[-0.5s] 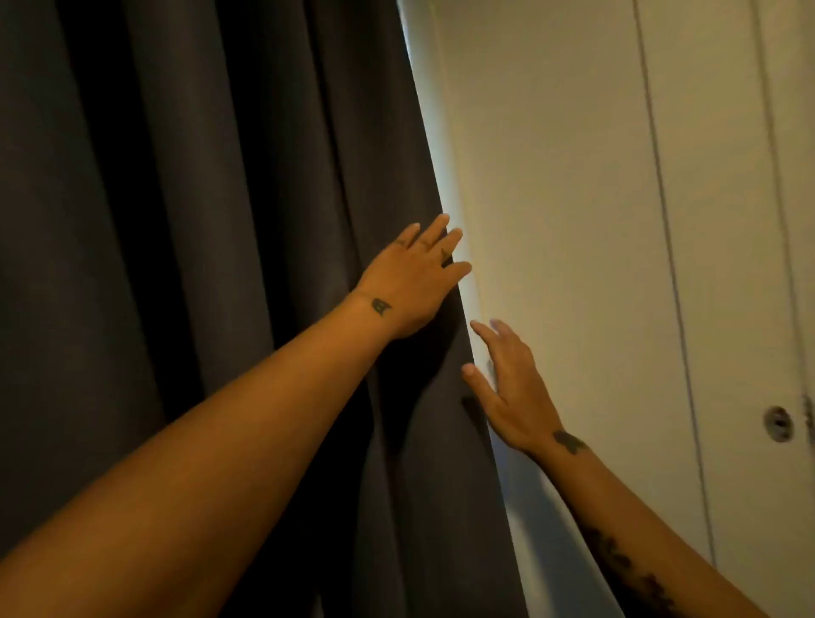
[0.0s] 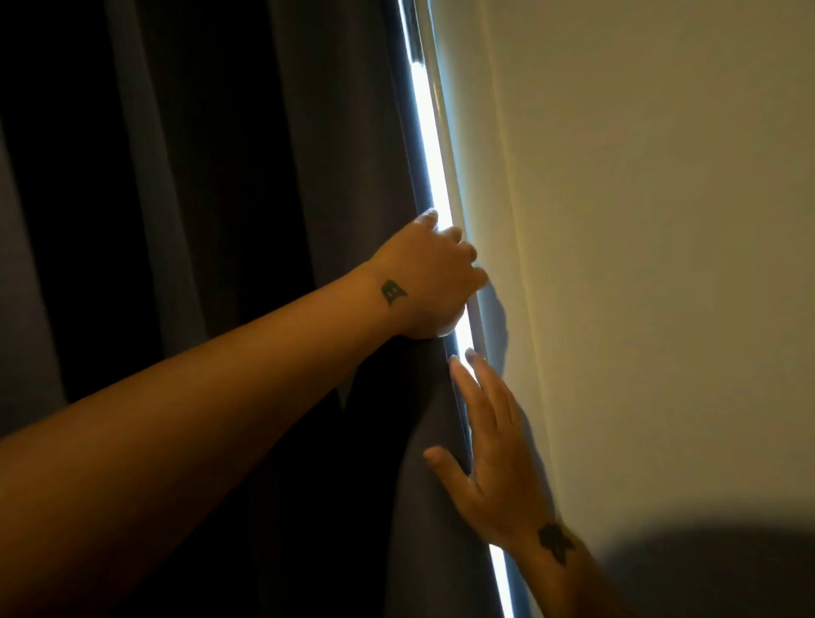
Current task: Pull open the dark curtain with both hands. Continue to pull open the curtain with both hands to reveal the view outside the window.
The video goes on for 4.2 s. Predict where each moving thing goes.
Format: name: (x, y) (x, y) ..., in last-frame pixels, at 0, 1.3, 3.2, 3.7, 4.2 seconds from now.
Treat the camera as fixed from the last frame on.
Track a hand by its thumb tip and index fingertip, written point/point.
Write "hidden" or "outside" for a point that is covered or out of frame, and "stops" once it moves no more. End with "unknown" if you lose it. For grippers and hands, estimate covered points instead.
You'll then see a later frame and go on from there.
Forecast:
dark grey curtain: (242, 280) (227, 273) outside hidden hidden
left hand: (465, 295)/(484, 263) (398, 323)/(426, 302) unknown
right hand: (424, 426)/(452, 347) (365, 397)/(389, 349) (78, 603)/(196, 418) outside unknown

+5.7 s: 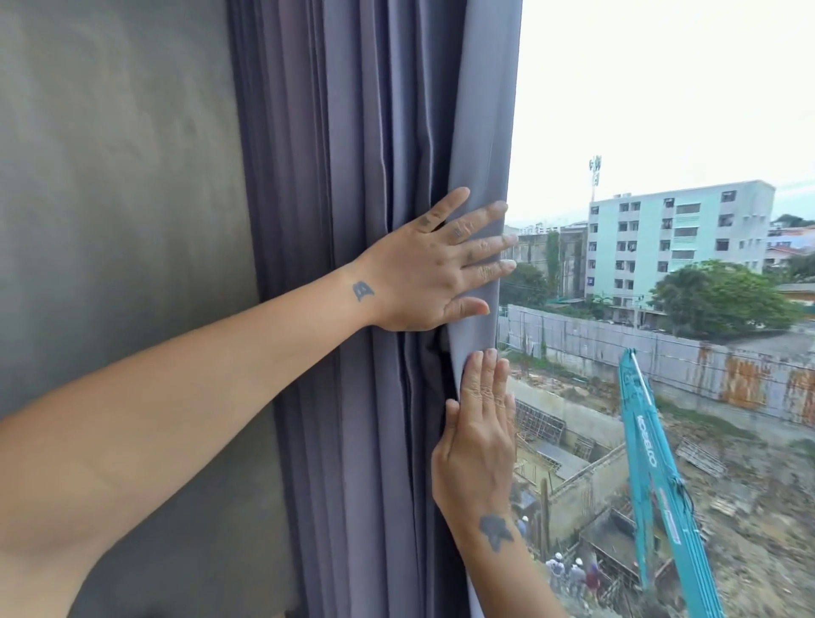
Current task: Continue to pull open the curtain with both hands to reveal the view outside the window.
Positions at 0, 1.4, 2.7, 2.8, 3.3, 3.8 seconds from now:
dark grey curtain: (382, 338) (309, 304) (254, 222) (253, 219) (241, 224) (235, 233)
left hand: (497, 296)/(497, 254) (348, 275)/(366, 239) (282, 265)/(292, 237) (281, 265)/(290, 237) (269, 265)/(271, 240) (260, 265)/(265, 239)
right hand: (463, 388)/(478, 354) (337, 335)/(349, 308) (270, 303)/(287, 292) (269, 304)/(283, 291) (263, 295)/(276, 299) (256, 299)/(272, 292)

